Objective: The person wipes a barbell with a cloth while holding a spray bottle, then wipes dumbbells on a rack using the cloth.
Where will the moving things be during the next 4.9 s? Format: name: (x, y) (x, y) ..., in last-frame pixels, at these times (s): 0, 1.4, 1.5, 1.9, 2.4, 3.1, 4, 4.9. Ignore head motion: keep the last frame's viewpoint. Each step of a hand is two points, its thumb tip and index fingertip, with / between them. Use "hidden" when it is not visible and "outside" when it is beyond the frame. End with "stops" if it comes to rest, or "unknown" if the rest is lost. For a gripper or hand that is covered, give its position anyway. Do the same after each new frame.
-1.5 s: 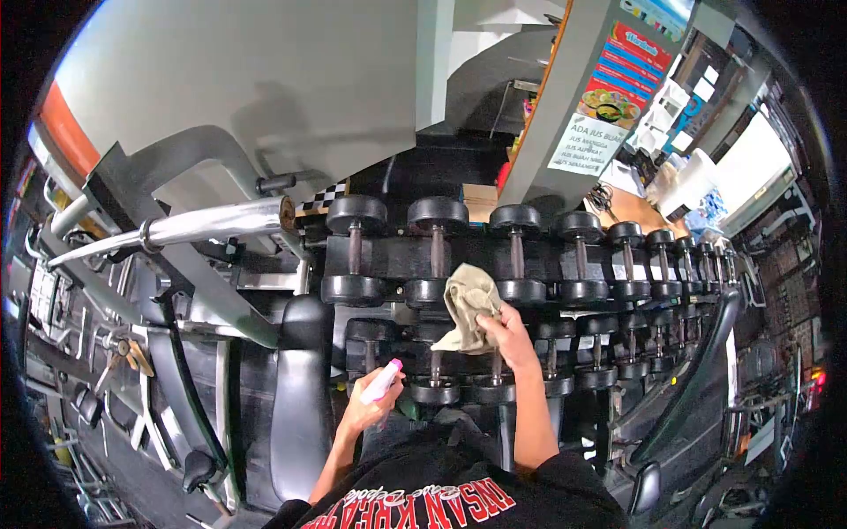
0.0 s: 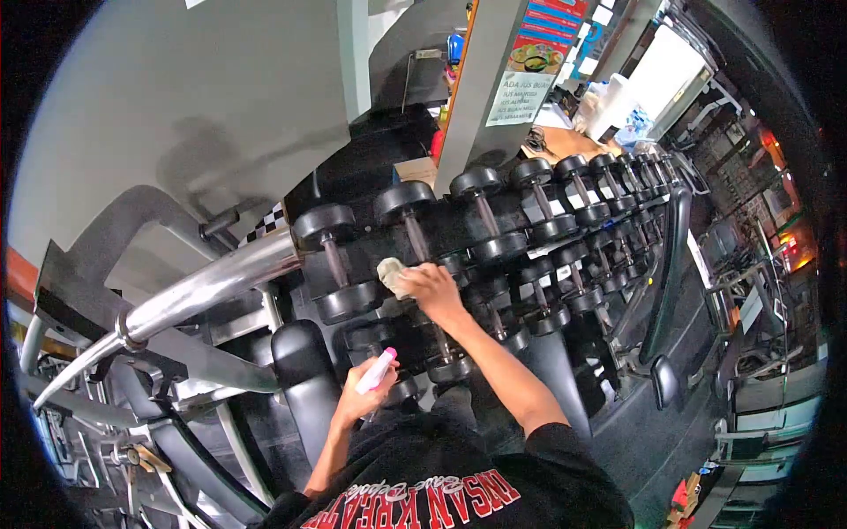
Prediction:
beige cloth: (393, 275) (445, 363) (460, 366) (492, 351) (501, 327) (430, 308) (417, 321) (427, 309)
spray bottle with pink nozzle: (376, 372) (389, 370) (393, 373) (431, 363) (439, 337) (444, 351) (443, 383) (450, 382)
left hand: (396, 375)/(396, 368) (405, 370)/(401, 364) (409, 371)/(403, 366) (455, 355)/(433, 347) (444, 333)/(440, 335) (452, 347)/(447, 348) (452, 377)/(449, 377) (459, 376)/(457, 376)
right hand: (419, 287)/(406, 279) (454, 364)/(453, 358) (467, 363)/(465, 360) (500, 347)/(498, 342) (508, 323)/(506, 319) (440, 316)/(432, 307) (433, 329)/(423, 322) (442, 307)/(436, 300)

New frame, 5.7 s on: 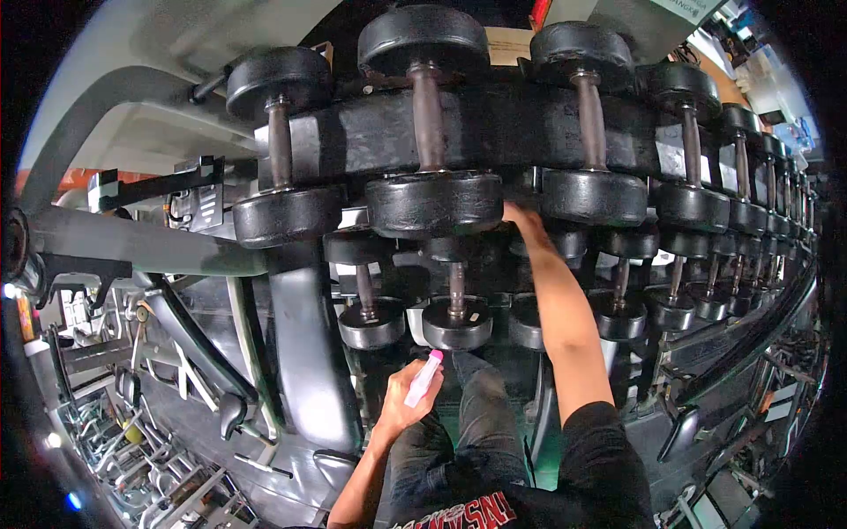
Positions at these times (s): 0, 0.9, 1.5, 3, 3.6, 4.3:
beige cloth: hidden hidden (481, 278) (522, 276) (426, 249) (516, 283)
spray bottle with pink nozzle: (422, 380) (421, 385) (413, 391) (380, 415) (388, 421) (404, 395)
left hand: (438, 378)/(437, 370) (434, 383)/(433, 376) (428, 389)/(427, 383) (399, 417)/(398, 412) (407, 421)/(406, 416) (417, 398)/(412, 380)
right hand: (489, 211)/(492, 206) (443, 219)/(440, 216) (487, 293)/(482, 283) (516, 281)/(513, 270) (441, 250)/(438, 244) (531, 290)/(526, 277)

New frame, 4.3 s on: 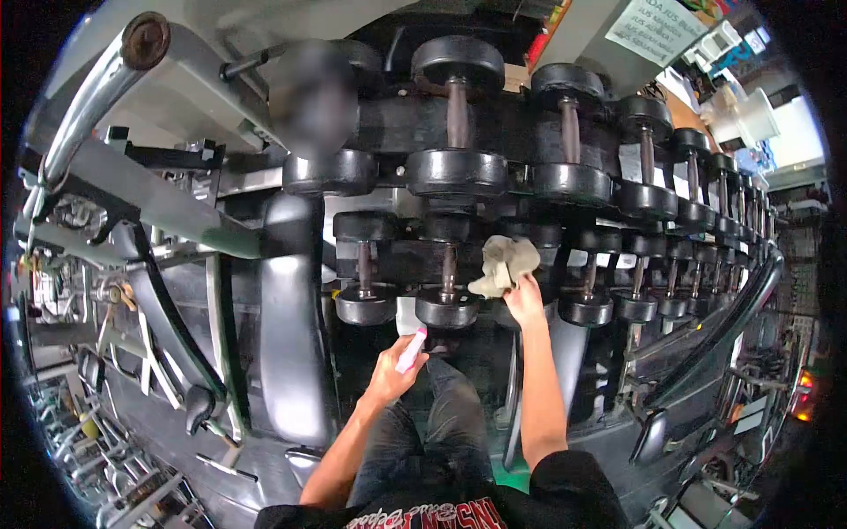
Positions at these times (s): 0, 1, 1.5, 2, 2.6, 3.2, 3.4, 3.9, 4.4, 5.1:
beige cloth: (504, 264) (520, 295) (457, 259) (473, 289) (418, 285) (473, 275) (458, 282) (420, 301) (509, 297) (532, 353)
spray bottle with pink nozzle: (410, 352) (433, 314) (419, 351) (412, 353) (411, 351) (399, 350) (400, 348) (409, 353) (431, 367) (423, 372)
left hand: (423, 354)/(418, 338) (443, 315)/(440, 312) (431, 349)/(430, 346) (425, 351)/(424, 348) (426, 348)/(424, 343) (415, 346)/(413, 341) (418, 345)/(416, 340) (424, 350)/(422, 346) (447, 382)/(436, 356) (433, 378)/(428, 368)
right hand: (517, 270)/(513, 260) (525, 306)/(526, 293) (446, 275)/(456, 253) (481, 290)/(469, 281) (420, 296)/(412, 293) (463, 289)/(460, 286) (463, 298)/(460, 297) (419, 304)/(418, 296) (526, 311)/(522, 295) (545, 365)/(547, 352)

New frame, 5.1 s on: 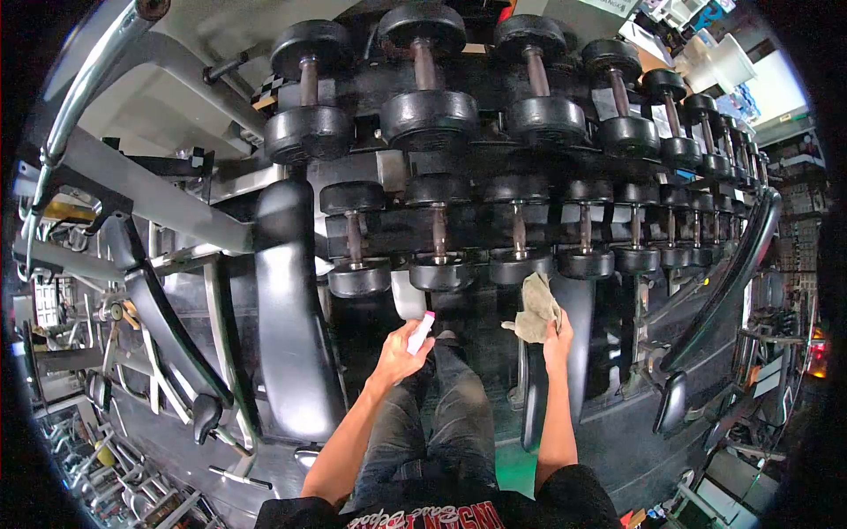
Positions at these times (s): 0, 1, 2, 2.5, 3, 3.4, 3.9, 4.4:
beige cloth: (535, 308) (437, 264) (459, 258) (467, 276) (431, 266) (399, 265) (442, 262) (440, 307)
spray bottle with pink nozzle: (420, 335) (407, 346) (371, 367) (370, 374) (379, 372) (377, 374) stops
left hand: (431, 340)/(425, 330) (422, 344)/(417, 343) (388, 364)/(385, 364) (386, 371)/(383, 370) (395, 370)/(392, 368) (393, 371)/(390, 370) (391, 365)/(389, 362) (387, 368)/(384, 365)
right hand: (550, 319)/(550, 306) (425, 294)/(416, 279) (465, 291)/(455, 275) (477, 272)/(468, 268) (412, 296)/(405, 286) (395, 296)/(408, 288) (439, 293)/(434, 271) (455, 297)/(454, 292)

